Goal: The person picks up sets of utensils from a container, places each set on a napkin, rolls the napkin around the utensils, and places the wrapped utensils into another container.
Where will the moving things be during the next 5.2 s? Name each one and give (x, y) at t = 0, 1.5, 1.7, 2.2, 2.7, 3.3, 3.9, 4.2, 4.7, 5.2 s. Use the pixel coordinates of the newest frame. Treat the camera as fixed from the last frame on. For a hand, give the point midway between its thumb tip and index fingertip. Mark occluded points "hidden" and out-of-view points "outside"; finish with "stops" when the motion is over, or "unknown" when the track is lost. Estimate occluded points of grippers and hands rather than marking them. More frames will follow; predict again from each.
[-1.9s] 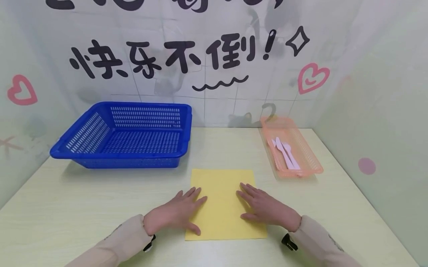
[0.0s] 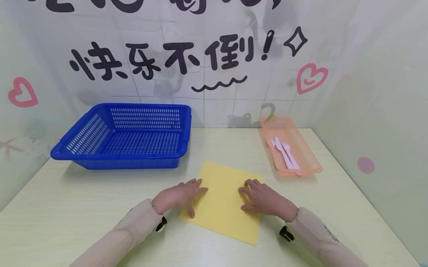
left hand: (195, 203) (206, 206) (204, 205) (200, 201) (203, 200) (207, 204) (206, 203) unknown

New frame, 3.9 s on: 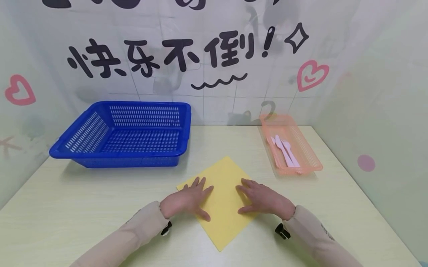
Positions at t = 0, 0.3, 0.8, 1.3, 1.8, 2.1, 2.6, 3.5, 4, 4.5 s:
pink plastic spoon: (282, 153) (282, 153) (282, 153) (282, 153) (282, 153) (282, 153) (282, 153) (282, 153) (281, 140) (281, 142)
right hand: (233, 200) (234, 199) (234, 201) (235, 201) (235, 201) (236, 194) (252, 168) (274, 153) (277, 160) (277, 161)

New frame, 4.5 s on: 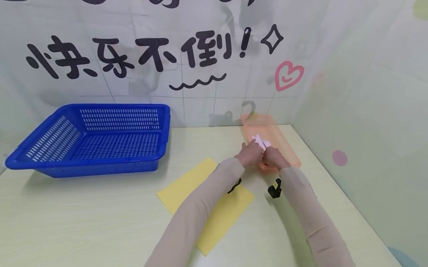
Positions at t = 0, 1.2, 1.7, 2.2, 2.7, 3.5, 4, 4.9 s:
pink plastic spoon: (257, 142) (264, 138) (240, 146) (219, 153) (206, 164) (194, 171) (194, 173) (192, 178)
left hand: (254, 157) (251, 143) (242, 144) (225, 156) (214, 166) (199, 171) (195, 175) (193, 178)
right hand: (258, 159) (262, 151) (244, 154) (226, 166) (213, 176) (199, 175) (197, 178) (196, 179)

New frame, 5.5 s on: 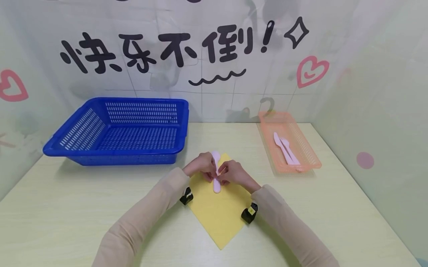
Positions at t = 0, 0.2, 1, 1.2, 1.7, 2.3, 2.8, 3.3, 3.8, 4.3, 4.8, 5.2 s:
pink plastic knife: (283, 148) (283, 148) (283, 148) (283, 148) (283, 148) (283, 148) (283, 148) (283, 148) (283, 148) (280, 133) (300, 138) (294, 128)
left hand: (209, 175) (209, 175) (210, 174) (212, 172) (229, 159) (259, 148) (276, 147) (285, 146) (285, 145) (284, 146) (279, 142) (274, 141)
right hand: (212, 176) (212, 177) (213, 176) (214, 174) (228, 163) (260, 152) (278, 149) (281, 155) (281, 157) (279, 156) (284, 153) (286, 142)

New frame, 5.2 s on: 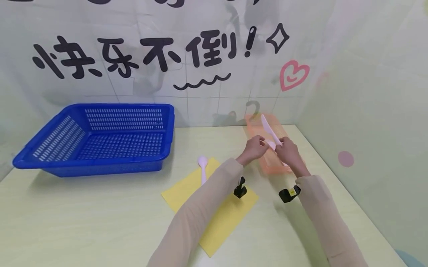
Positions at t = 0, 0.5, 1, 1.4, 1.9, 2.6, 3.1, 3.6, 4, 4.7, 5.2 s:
pink plastic spoon: (204, 176) (204, 176) (204, 176) (204, 176) (204, 176) (204, 176) (204, 176) (204, 176) (196, 182) (199, 180) (200, 180)
pink plastic knife: (272, 133) (248, 140) (221, 151) (211, 155) (205, 165) (202, 174) (204, 178) (203, 180) (203, 180) (206, 178) (207, 177)
left hand: (260, 143) (250, 143) (232, 148) (222, 151) (214, 158) (208, 171) (207, 175) (205, 175) (197, 177) stops
right hand: (271, 144) (250, 146) (231, 153) (221, 156) (213, 162) (209, 173) (208, 176) stops

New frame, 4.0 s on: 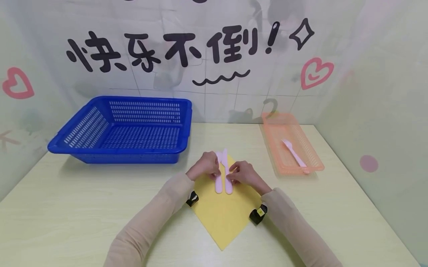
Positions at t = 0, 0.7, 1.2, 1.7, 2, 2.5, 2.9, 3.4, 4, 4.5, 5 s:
pink plastic spoon: (219, 174) (220, 172) (221, 172) (221, 172) (224, 166) stops
pink plastic knife: (227, 171) (228, 171) (228, 170) (228, 170) (229, 170) (236, 159) stops
left hand: (212, 173) (214, 174) (214, 174) (214, 174) (217, 172) (230, 158) (244, 150) (262, 145) (282, 146) (290, 148) (291, 150)
right hand: (222, 174) (223, 174) (222, 175) (223, 174) (224, 172) (231, 163) (246, 156) (267, 151) (286, 151) (292, 155) (291, 159)

